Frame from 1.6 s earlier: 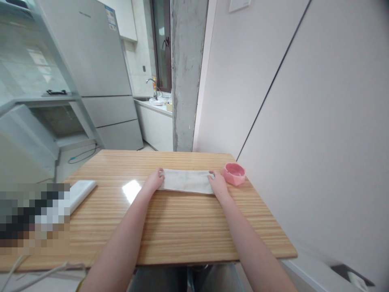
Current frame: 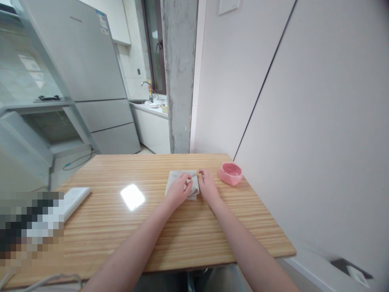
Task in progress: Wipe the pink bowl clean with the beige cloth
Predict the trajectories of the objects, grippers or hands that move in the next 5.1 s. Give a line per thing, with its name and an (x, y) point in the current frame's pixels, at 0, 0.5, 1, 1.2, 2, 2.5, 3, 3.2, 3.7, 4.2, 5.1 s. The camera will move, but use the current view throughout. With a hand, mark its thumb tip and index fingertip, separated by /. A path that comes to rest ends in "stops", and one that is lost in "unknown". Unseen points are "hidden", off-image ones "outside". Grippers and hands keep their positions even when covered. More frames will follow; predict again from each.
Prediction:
beige cloth: (183, 183) (222, 205) (245, 204) (245, 204) (245, 204) (245, 204) (245, 204) (245, 204) (245, 204) (245, 204) (209, 196)
pink bowl: (230, 173) (230, 173) (230, 173) (230, 173) (230, 173) (221, 166) (183, 175) (150, 160) (123, 172) (111, 177) (111, 178)
left hand: (191, 183)/(192, 182) (182, 179)/(182, 184) (184, 188)/(185, 190) (181, 187)/(184, 186) (185, 189)/(183, 193) (187, 187)/(186, 184) (184, 187)/(180, 182) (156, 171)/(153, 169) (135, 175)/(131, 174) (124, 176)/(123, 172) (195, 193)/(193, 178)
right hand: (199, 179)/(195, 174) (225, 205)/(228, 207) (189, 191)/(179, 181) (182, 188)/(173, 181) (202, 174)/(199, 165) (213, 170)/(214, 170) (184, 183)/(183, 176) (189, 179)/(188, 169) (189, 178)/(189, 170) (192, 177)/(191, 170) (197, 180)/(194, 174)

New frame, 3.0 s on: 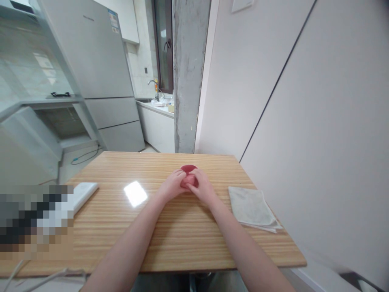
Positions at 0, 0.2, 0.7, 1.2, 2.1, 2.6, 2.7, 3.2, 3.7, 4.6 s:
beige cloth: (252, 208) (252, 208) (252, 208) (252, 208) (216, 198) (138, 201) (125, 202) (110, 206) (103, 206) (103, 206)
pink bowl: (189, 175) (156, 159) (129, 169) (118, 173) stops
left hand: (189, 187)/(185, 182) (162, 170)/(159, 168) (140, 173)/(136, 172) (130, 173)/(129, 169) (200, 194)/(198, 179) unknown
right hand: (189, 183)/(189, 176) (194, 179)/(193, 170) (194, 179)/(194, 170) (197, 177)/(196, 170) (202, 180)/(199, 174) (201, 177)/(200, 173) (200, 178)/(199, 173) (199, 179)/(197, 176) (196, 183)/(190, 176) (193, 181)/(191, 175)

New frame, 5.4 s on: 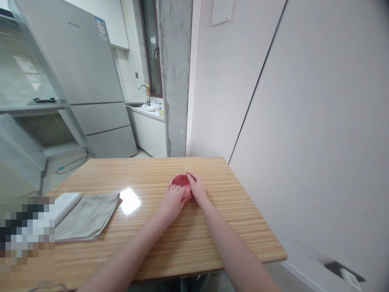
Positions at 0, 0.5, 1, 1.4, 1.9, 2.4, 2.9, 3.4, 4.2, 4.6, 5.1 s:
beige cloth: (88, 216) (88, 216) (100, 215) (113, 204) (179, 184) (178, 182) (181, 175) (181, 175) (182, 177) (179, 175) (177, 175)
pink bowl: (182, 186) (182, 188) (182, 189) (182, 188) (185, 185) (186, 183) (188, 175) (190, 178) (190, 181) (189, 181) (188, 178)
left hand: (186, 196)/(185, 196) (164, 193)/(168, 183) (96, 209)/(86, 205) (107, 197)/(102, 192) (184, 191)/(185, 191) (185, 195)/(186, 198) (189, 188)/(192, 188) (187, 186)/(188, 187) (190, 190)/(189, 192) (189, 190)/(185, 193) (188, 189)/(187, 189)
right hand: (189, 176)/(186, 173) (189, 179)/(185, 175) (189, 180)/(185, 175) (188, 180)/(184, 177) (188, 180)/(184, 177) (188, 180)/(184, 177) (190, 175)/(194, 168) (193, 172)/(193, 169) (193, 176)/(194, 169) (190, 173)/(190, 170) (187, 177)/(194, 169)

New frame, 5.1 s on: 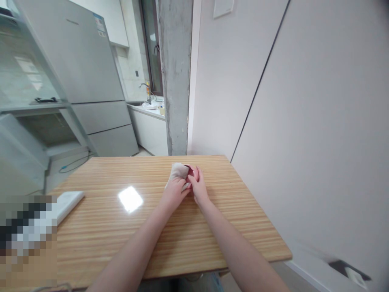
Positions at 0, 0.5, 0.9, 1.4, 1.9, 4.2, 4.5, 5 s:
beige cloth: (179, 174) (183, 173) (183, 176) (183, 174) (184, 179) (182, 178) (180, 174) (184, 176)
left hand: (190, 187)/(188, 187) (186, 186)/(189, 179) (190, 189)/(190, 188) (188, 184)/(190, 182) (188, 191)/(188, 194) (188, 188)/(188, 189) (188, 185)/(188, 185) (191, 188)/(190, 190)
right hand: (189, 176)/(196, 167) (194, 173)/(199, 165) (191, 173)/(198, 165) (194, 171)/(194, 168) (194, 170)/(190, 169) (191, 170)/(186, 170) (191, 172)/(195, 168) (191, 173)/(195, 169)

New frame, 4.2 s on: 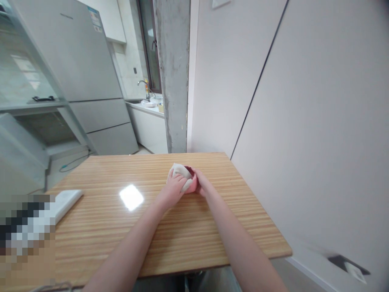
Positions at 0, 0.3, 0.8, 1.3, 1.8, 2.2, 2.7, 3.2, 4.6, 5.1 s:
pink bowl: (190, 179) (188, 175) (191, 175) (191, 180) (192, 179) (190, 174) (191, 179) (195, 173) (195, 180) (192, 174)
left hand: (187, 186)/(188, 187) (187, 183)/(187, 183) (191, 186)/(189, 187) (188, 188)/(190, 189) (188, 187)/(188, 188) (191, 186)/(189, 186) (190, 187)/(190, 187) (189, 183)/(192, 176) (184, 188)/(192, 185) (187, 185)/(189, 174)
right hand: (190, 168)/(186, 168) (190, 169)/(194, 165) (191, 171)/(194, 167) (190, 171)/(190, 168) (190, 169)/(189, 168) (190, 171)/(193, 167) (190, 173)/(189, 169) (197, 170)/(201, 164) (193, 168)/(189, 167) (193, 169)/(195, 165)

